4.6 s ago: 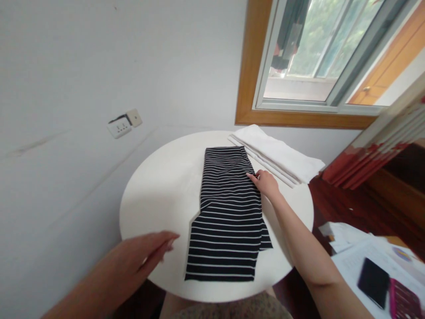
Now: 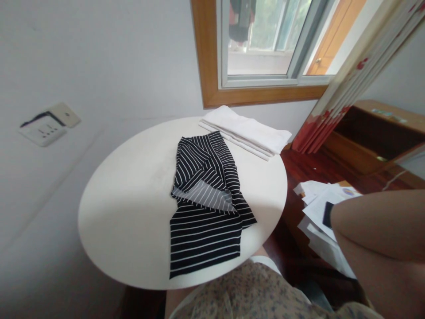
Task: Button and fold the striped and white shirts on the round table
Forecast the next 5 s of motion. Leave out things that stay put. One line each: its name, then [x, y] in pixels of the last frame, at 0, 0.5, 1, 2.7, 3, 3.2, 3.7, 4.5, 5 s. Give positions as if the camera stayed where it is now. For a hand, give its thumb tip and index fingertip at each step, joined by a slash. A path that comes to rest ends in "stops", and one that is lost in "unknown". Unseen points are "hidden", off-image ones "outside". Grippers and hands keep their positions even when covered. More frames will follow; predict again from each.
black and white striped shirt: [207, 203] [207, 203] [210, 202] [205, 201] [214, 201] [212, 210] [213, 218] [205, 219] [209, 222]

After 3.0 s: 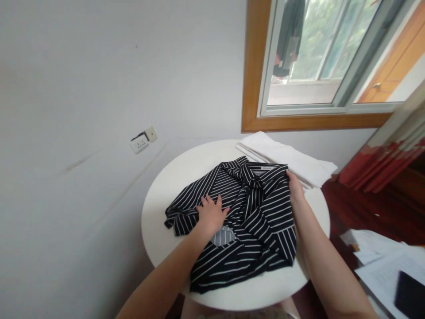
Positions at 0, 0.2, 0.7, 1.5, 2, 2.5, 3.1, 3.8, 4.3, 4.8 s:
black and white striped shirt: [240, 222] [238, 230] [238, 239] [230, 238] [233, 243] [235, 245] [237, 246] stops
left hand: [226, 207]/[218, 196] [228, 238]/[219, 228] [232, 188]/[233, 183] [205, 174]/[203, 166] [220, 188]/[224, 182] [220, 187]/[221, 178] [220, 185]/[228, 180] [223, 184]/[228, 184] [225, 185]/[226, 187] [225, 184]/[224, 184]

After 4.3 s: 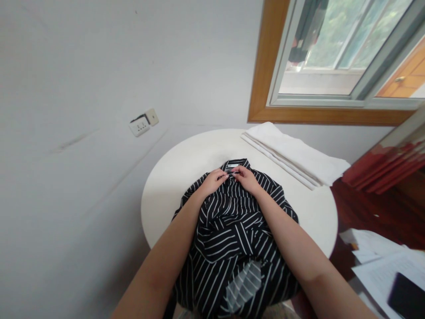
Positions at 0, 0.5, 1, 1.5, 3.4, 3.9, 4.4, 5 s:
left hand: [228, 176]/[229, 178] [228, 175]/[227, 175] [228, 180]/[233, 178] [234, 180]/[235, 180] [234, 180]/[234, 179] [234, 183]/[232, 183] [233, 182]/[232, 182] [229, 180]/[226, 182]
right hand: [234, 175]/[232, 172] [232, 175]/[230, 173] [243, 165]/[244, 163] [247, 164]/[248, 162] unknown

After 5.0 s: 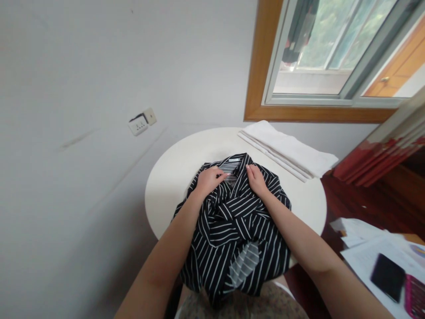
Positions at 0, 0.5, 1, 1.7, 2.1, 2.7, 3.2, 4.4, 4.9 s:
black and white striped shirt: [233, 224] [233, 224] [233, 223] [231, 223] [232, 222] [232, 223] [232, 224] [235, 202] [235, 201]
left hand: [228, 174]/[225, 177] [228, 185]/[232, 183] [230, 186]/[231, 184] [227, 179]/[227, 179] [229, 180]/[229, 186] [229, 179]/[227, 187] [227, 176]/[226, 182] [233, 172]/[238, 172] [234, 179]/[237, 177]
right hand: [247, 166]/[247, 175] [251, 164]/[251, 173] [250, 164]/[251, 173] [241, 171]/[239, 173] [230, 186]/[226, 182] [229, 184]/[231, 186] [230, 187]/[228, 188] [254, 162]/[254, 162] [256, 164]/[257, 163]

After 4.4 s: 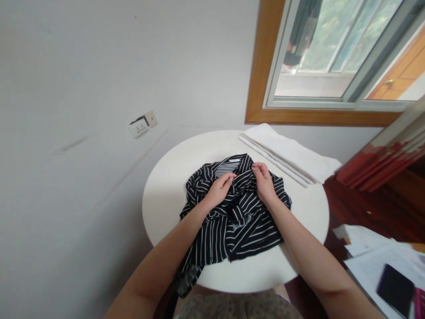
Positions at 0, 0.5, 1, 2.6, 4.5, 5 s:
left hand: [232, 177]/[237, 176] [233, 184]/[236, 182] [232, 183]/[235, 180] [236, 186]/[237, 181] [230, 181]/[230, 179] [215, 170]/[215, 171]
right hand: [254, 167]/[254, 167] [257, 169]/[258, 168] [255, 170]/[256, 169] [274, 161]/[272, 159] unknown

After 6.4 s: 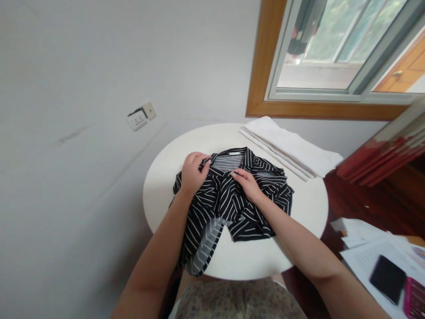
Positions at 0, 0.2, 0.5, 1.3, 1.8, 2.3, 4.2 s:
left hand: [209, 163]/[210, 160] [230, 174]/[233, 176] [229, 175]/[235, 175] [231, 176]/[231, 174] [199, 157]/[203, 166] [213, 168]/[201, 157] unknown
right hand: [233, 174]/[229, 177] [236, 173]/[233, 176] [240, 169]/[239, 173] [236, 174]/[236, 178] [267, 158]/[261, 170] [264, 169]/[272, 160] [255, 173]/[249, 177]

